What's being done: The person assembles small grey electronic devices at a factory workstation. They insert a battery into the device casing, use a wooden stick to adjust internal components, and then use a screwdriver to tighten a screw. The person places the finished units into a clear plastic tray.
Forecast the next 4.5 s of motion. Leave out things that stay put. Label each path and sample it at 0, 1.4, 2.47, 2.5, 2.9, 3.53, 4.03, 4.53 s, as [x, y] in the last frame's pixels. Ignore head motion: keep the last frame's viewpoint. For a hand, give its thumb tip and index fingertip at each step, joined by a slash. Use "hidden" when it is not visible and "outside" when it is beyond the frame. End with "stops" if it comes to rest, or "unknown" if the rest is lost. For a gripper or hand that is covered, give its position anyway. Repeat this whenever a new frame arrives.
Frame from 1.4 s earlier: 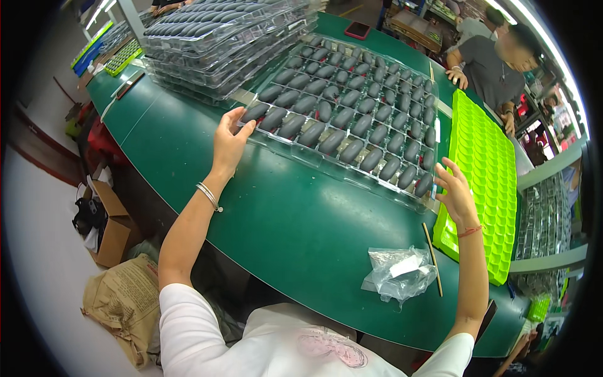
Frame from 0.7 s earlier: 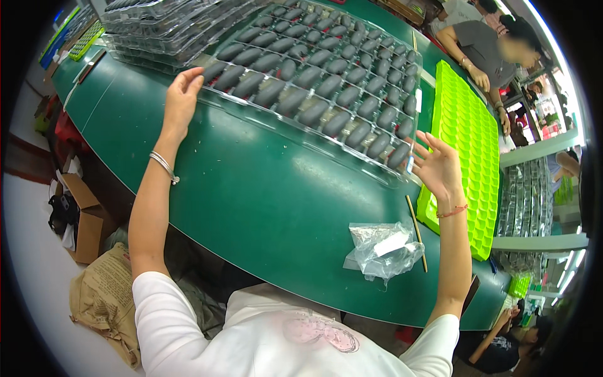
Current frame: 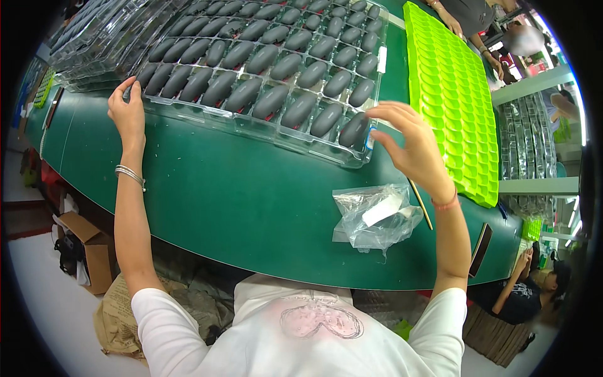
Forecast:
grey oval earbud case: [353, 130] [337, 184] [339, 188] [339, 187] [338, 189] [315, 197] [315, 191] [311, 193]
left hand: [135, 83]/[133, 80] [323, 200]/[337, 166] [334, 218]/[329, 164] [336, 218]/[330, 166] [336, 223]/[329, 171] [325, 224]/[319, 180] stops
right hand: [376, 135]/[371, 115] [377, 183]/[360, 159] [373, 193]/[358, 164] [373, 192]/[358, 164] [373, 187]/[353, 169] [355, 199]/[340, 181] [353, 196]/[338, 179] [406, 126]/[431, 107]

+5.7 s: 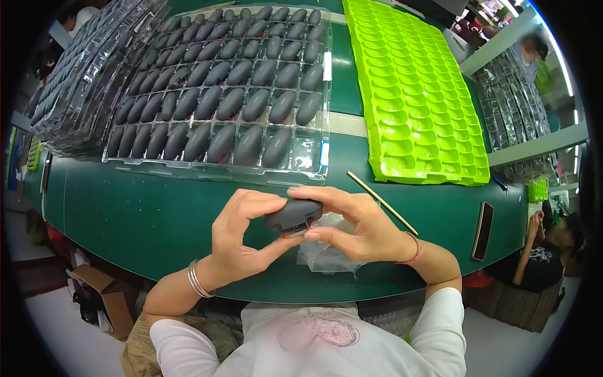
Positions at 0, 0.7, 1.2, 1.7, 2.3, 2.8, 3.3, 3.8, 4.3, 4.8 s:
grey oval earbud case: [293, 216] [283, 215] [289, 208] [298, 211] [298, 214] [297, 218] [296, 222] [301, 214] [304, 214] [325, 181]
left hand: [296, 236]/[282, 204] [283, 234]/[266, 202] [290, 236]/[273, 191] [299, 241]/[287, 202] [306, 252]/[284, 204] [305, 255]/[285, 209] [302, 257]/[284, 210] [307, 249]/[287, 201] [299, 235]/[293, 202] [284, 191]/[276, 166]
right hand: [309, 240]/[292, 189] [304, 234]/[289, 195] [315, 226]/[295, 184] [319, 229]/[302, 184] [317, 235]/[303, 188] [315, 235]/[305, 198] [314, 241]/[307, 205] [318, 235]/[306, 192] [319, 229]/[306, 194] [336, 198]/[330, 166]

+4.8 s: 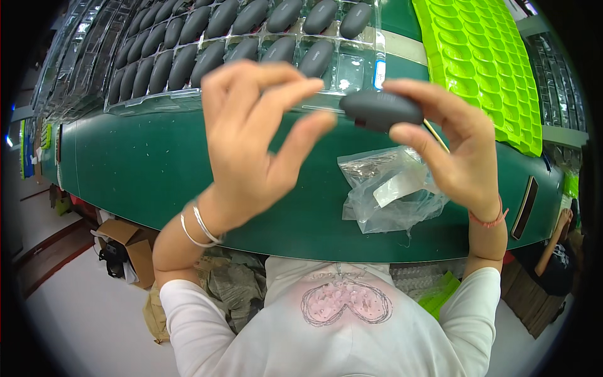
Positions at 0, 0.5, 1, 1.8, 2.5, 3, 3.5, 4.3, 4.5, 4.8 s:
grey oval earbud case: [381, 109] [376, 64] hidden hidden hidden hidden hidden hidden hidden hidden
grey oval earbud case: [316, 59] [316, 45] [324, 92] [336, 94] [340, 94] [338, 88] [342, 97] [347, 94] [336, 98] [342, 101]
left hand: [322, 119]/[311, 83] [313, 64]/[297, 40] [305, 79]/[317, 70] [334, 126]/[313, 71] [329, 138]/[310, 66] [328, 128]/[310, 67] [333, 133]/[324, 82] [338, 136]/[323, 88] [330, 137]/[314, 92] [333, 139]/[318, 92]
right hand: [395, 135]/[389, 90] [389, 80]/[379, 49] [377, 77]/[342, 40] [374, 120]/[345, 56] [365, 129]/[346, 48] [371, 130]/[345, 48] [360, 129]/[344, 49] [367, 129]/[346, 42] [357, 134]/[335, 45] [361, 134]/[339, 51]

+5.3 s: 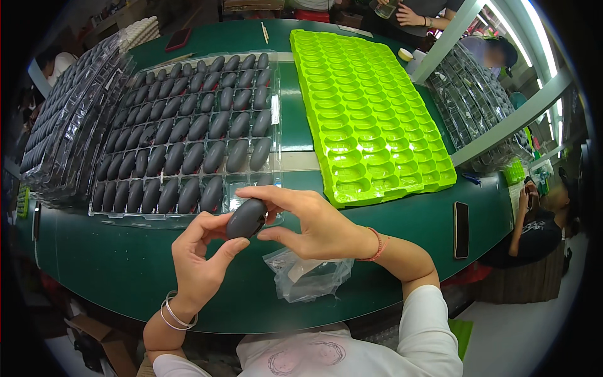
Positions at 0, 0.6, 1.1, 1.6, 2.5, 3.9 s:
grey oval earbud case: [246, 220] [249, 223] [248, 220] [246, 211] [257, 224] [253, 218]
left hand: [246, 243]/[232, 217] [251, 246]/[235, 222] [248, 242]/[233, 217] [245, 237]/[231, 209] [254, 255]/[237, 225] [250, 251]/[234, 218]
right hand: [266, 236]/[239, 192] [271, 235]/[241, 195] [269, 237]/[241, 189] [269, 229]/[247, 183] [273, 236]/[253, 207] [269, 237]/[253, 208]

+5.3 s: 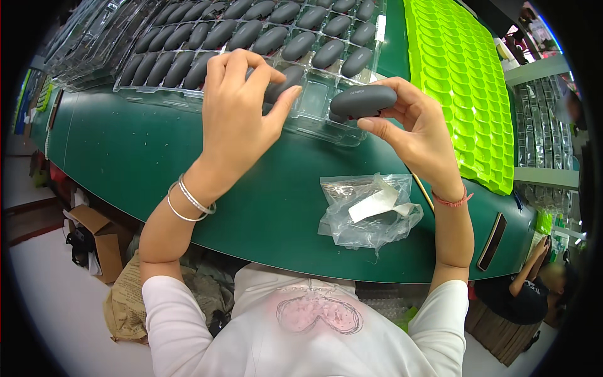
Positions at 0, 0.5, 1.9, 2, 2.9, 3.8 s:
grey oval earbud case: [364, 102] [354, 112] [341, 149] [340, 149] [364, 166] [364, 161]
grey oval earbud case: [285, 83] [294, 71] [315, 106] [315, 106] [329, 135] [330, 130]
left hand: [289, 89]/[279, 80] [300, 87]/[294, 79] [311, 132]/[309, 106] [312, 131]/[309, 105] [318, 168]/[317, 117] [321, 153]/[324, 110]
right hand: [361, 124]/[365, 93] [357, 136]/[348, 102] [357, 160]/[334, 105] [358, 156]/[334, 107] [336, 171]/[334, 142] [340, 165]/[331, 136]

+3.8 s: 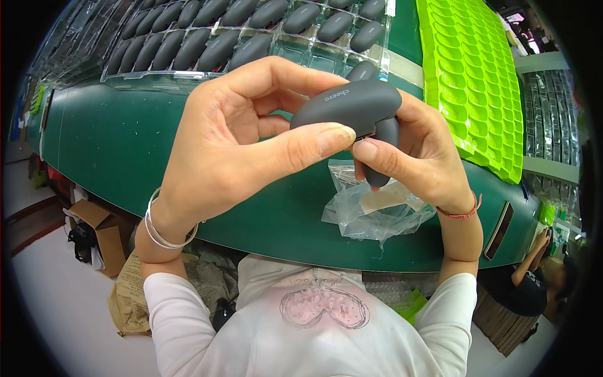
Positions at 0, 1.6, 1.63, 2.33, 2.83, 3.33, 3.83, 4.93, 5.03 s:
grey oval earbud case: [382, 146] hidden hidden hidden hidden [394, 124] [398, 127] [401, 130] [403, 133]
grey oval earbud case: [346, 109] [359, 140] [360, 143] [360, 146] [363, 140] [357, 107] [358, 112] [360, 121] [359, 129]
grey oval earbud case: [251, 51] [322, 67] [326, 70] [335, 82] [330, 75] [247, 27] [253, 50] [262, 36] [262, 36]
grey oval earbud case: [218, 52] [218, 52] [218, 52] [218, 52] [218, 52] hidden hidden [303, 54] [309, 61]
left hand: [334, 138]/[336, 86] [306, 91]/[300, 63] [311, 96]/[304, 66] [319, 125]/[312, 66] [317, 99]/[312, 64] [252, 41]/[226, 27] [253, 62]/[237, 49] [281, 75]/[280, 49] [290, 90]/[287, 53]
right hand: [354, 150]/[343, 117] [365, 171]/[356, 117] [365, 176]/[357, 122] [364, 187]/[357, 123] [366, 178]/[359, 118] [365, 135]/[353, 93] [364, 139]/[356, 106] [371, 151]/[355, 99] [371, 161]/[355, 107]

